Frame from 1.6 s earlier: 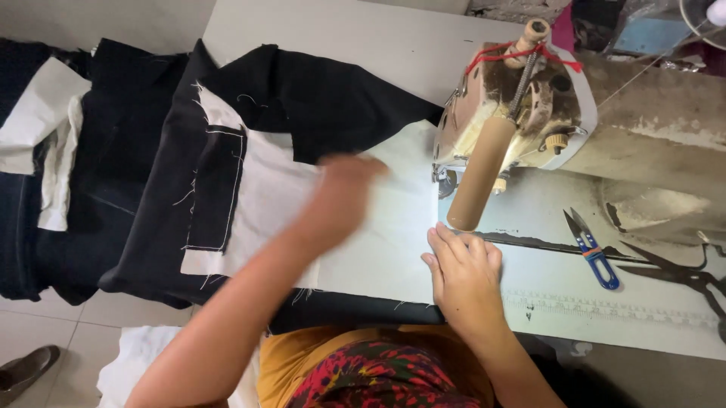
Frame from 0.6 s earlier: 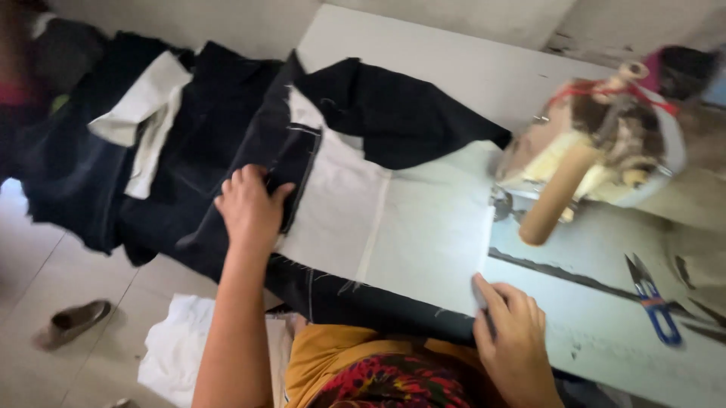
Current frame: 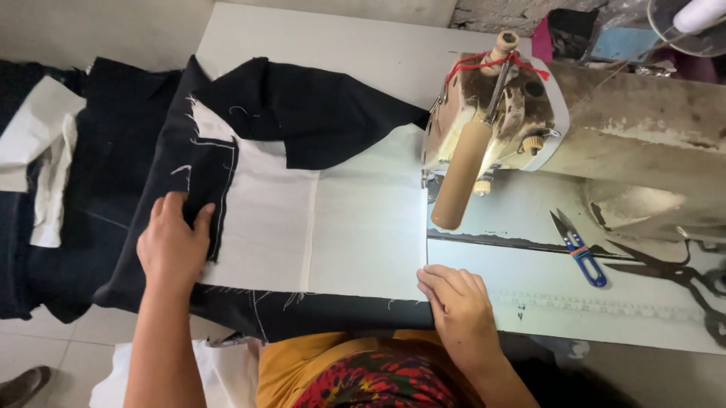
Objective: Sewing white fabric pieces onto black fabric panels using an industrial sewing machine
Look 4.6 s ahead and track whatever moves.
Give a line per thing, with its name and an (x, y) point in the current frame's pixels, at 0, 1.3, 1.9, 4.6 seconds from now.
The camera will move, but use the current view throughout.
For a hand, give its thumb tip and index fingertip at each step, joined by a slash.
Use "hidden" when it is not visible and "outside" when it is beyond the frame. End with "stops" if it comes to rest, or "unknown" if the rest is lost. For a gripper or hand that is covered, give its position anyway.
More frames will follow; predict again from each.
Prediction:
black fabric panel with white pocket lining: (278, 193) (286, 180) (289, 168) (285, 145)
left hand: (207, 205)/(185, 199) (402, 224)/(421, 209) (398, 226)/(412, 198) (394, 196)/(423, 193)
right hand: (423, 287)/(419, 276) (428, 271)/(422, 260) (441, 251)/(422, 237) unknown

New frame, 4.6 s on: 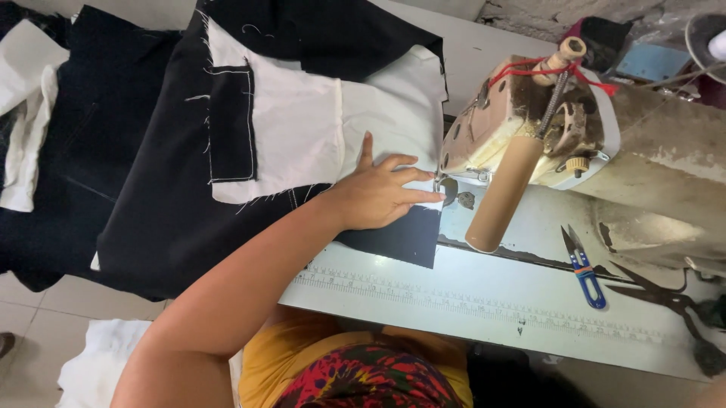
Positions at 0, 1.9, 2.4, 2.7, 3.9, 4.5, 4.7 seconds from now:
black fabric panel with white pocket lining: (295, 136) (350, 84) (401, 39) (394, 40) (317, 118) (316, 105) (315, 102)
blue thread snips: (584, 271) (584, 271) (582, 255) (581, 246) (554, 251) stops
left hand: (406, 203)/(437, 202) (406, 151)/(417, 132) (441, 143)/(442, 131) (439, 138)/(445, 118) (306, 147)/(292, 143) (342, 43)/(353, 28) (362, 46)/(347, 2)

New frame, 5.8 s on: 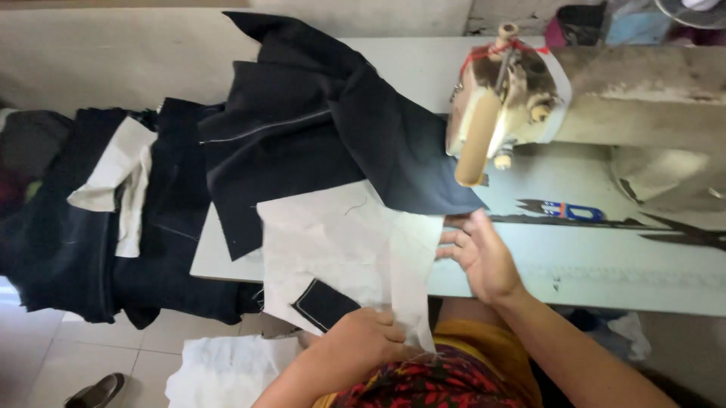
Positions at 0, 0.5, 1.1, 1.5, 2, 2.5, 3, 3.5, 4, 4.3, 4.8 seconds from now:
black fabric panel with white pocket lining: (340, 187) (344, 199) (340, 184) (346, 182) (347, 177) (339, 182) (344, 175) (345, 176) (347, 173) stops
left hand: (410, 352)/(431, 355) (383, 378)/(418, 386) (395, 249)/(387, 240) (399, 194)/(397, 166) (363, 119)/(358, 112) (380, 127)/(376, 119) (414, 239)/(407, 214) (411, 222)/(408, 214) (360, 197)/(355, 195) stops
right hand: (452, 234)/(450, 227) (434, 307)/(397, 300) (446, 245)/(434, 225) (452, 295)/(432, 264) (452, 261)/(457, 262) (454, 255)/(444, 226) (417, 205)/(419, 196) (422, 209)/(420, 188) (472, 209)/(477, 199) (473, 225)/(467, 215) (481, 218)/(472, 205)

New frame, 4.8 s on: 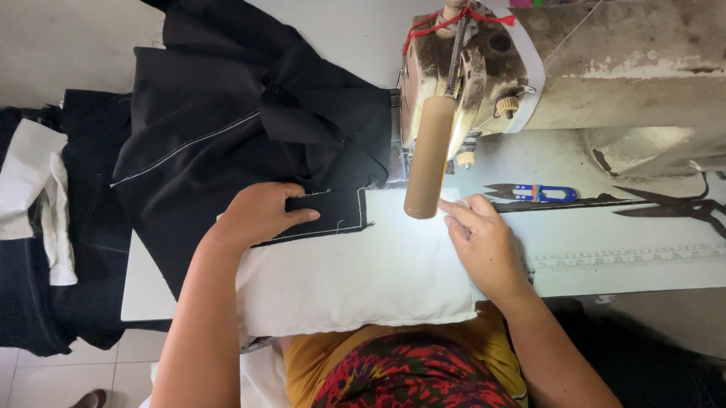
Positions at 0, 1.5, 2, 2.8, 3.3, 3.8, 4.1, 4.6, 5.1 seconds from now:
black fabric panel with white pocket lining: (295, 181) (265, 189) (264, 179) (259, 176) (254, 159) (245, 127) (246, 120) (245, 144) (244, 183)
blue thread snips: (534, 193) (534, 193) (534, 193) (534, 193) (534, 193) (534, 193) (534, 193) (483, 195) (497, 196)
left hand: (315, 217)/(306, 208) (402, 224)/(407, 189) (402, 232)/(412, 206) (403, 258)/(412, 225) (397, 221)/(403, 188) (392, 174)/(396, 150) (388, 154)/(392, 127) (386, 160)/(357, 125) (382, 205)/(349, 189)
right hand: (451, 221)/(440, 206) (443, 204)/(429, 196) (416, 263)/(411, 245) (443, 283)/(416, 262) (458, 257)/(414, 227) (451, 214)/(412, 183) (496, 212)/(476, 180) (493, 202)/(493, 203) (418, 186)/(432, 199)

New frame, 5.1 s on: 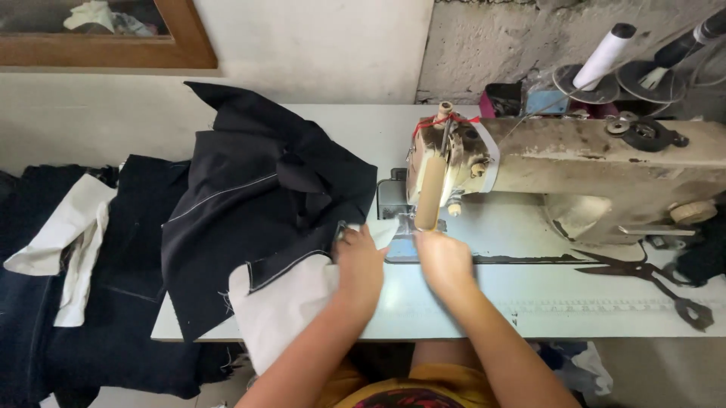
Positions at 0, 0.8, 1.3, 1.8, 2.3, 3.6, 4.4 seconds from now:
black fabric panel with white pocket lining: (278, 227) (299, 215) (300, 219) (289, 210) (284, 211) (221, 233) (291, 229)
blue thread snips: (483, 246) (502, 249) stops
left hand: (388, 254)/(361, 239) (287, 208)/(281, 194) (321, 277)/(316, 266) (326, 280)/(328, 251) (339, 279)/(322, 248) (108, 129)/(125, 129) (416, 266)/(418, 239)
right hand: (418, 237)/(429, 249) (370, 251)/(366, 241) (344, 247)/(341, 244) (332, 227)/(334, 233) (341, 226)/(342, 224) (263, 220)/(229, 200) (426, 333)/(417, 304)

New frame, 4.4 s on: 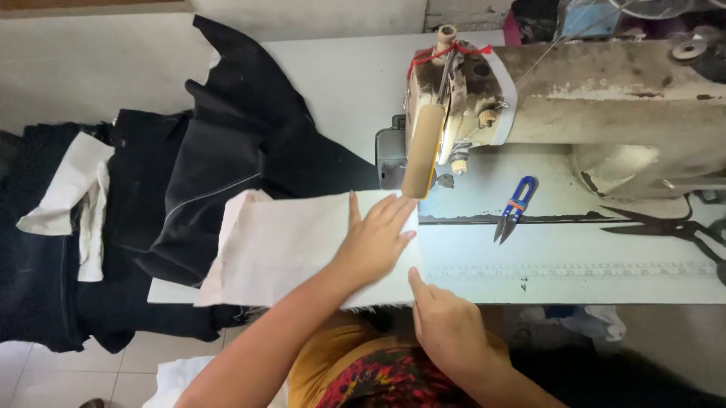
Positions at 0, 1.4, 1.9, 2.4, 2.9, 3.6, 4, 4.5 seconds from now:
black fabric panel with white pocket lining: (272, 193) (283, 173) (273, 178) (270, 163) (262, 142) (266, 117) (263, 152) (242, 220)
blue thread snips: (516, 207) (516, 207) (516, 207) (516, 207) (516, 207) (528, 202) (454, 217) (466, 217)
left hand: (412, 231)/(415, 201) (398, 287)/(416, 232) (396, 255)/(415, 238) (394, 237)/(412, 230) (390, 202)/(407, 204) (395, 165)/(403, 140) (398, 184)/(370, 148) (378, 235)/(352, 230)
right hand: (421, 301)/(412, 271) (428, 269)/(419, 242) (427, 277)/(423, 263) (438, 261)/(424, 242) (437, 232)/(420, 210) (535, 213)/(536, 200) (455, 227)/(474, 234) (430, 201)/(445, 209)

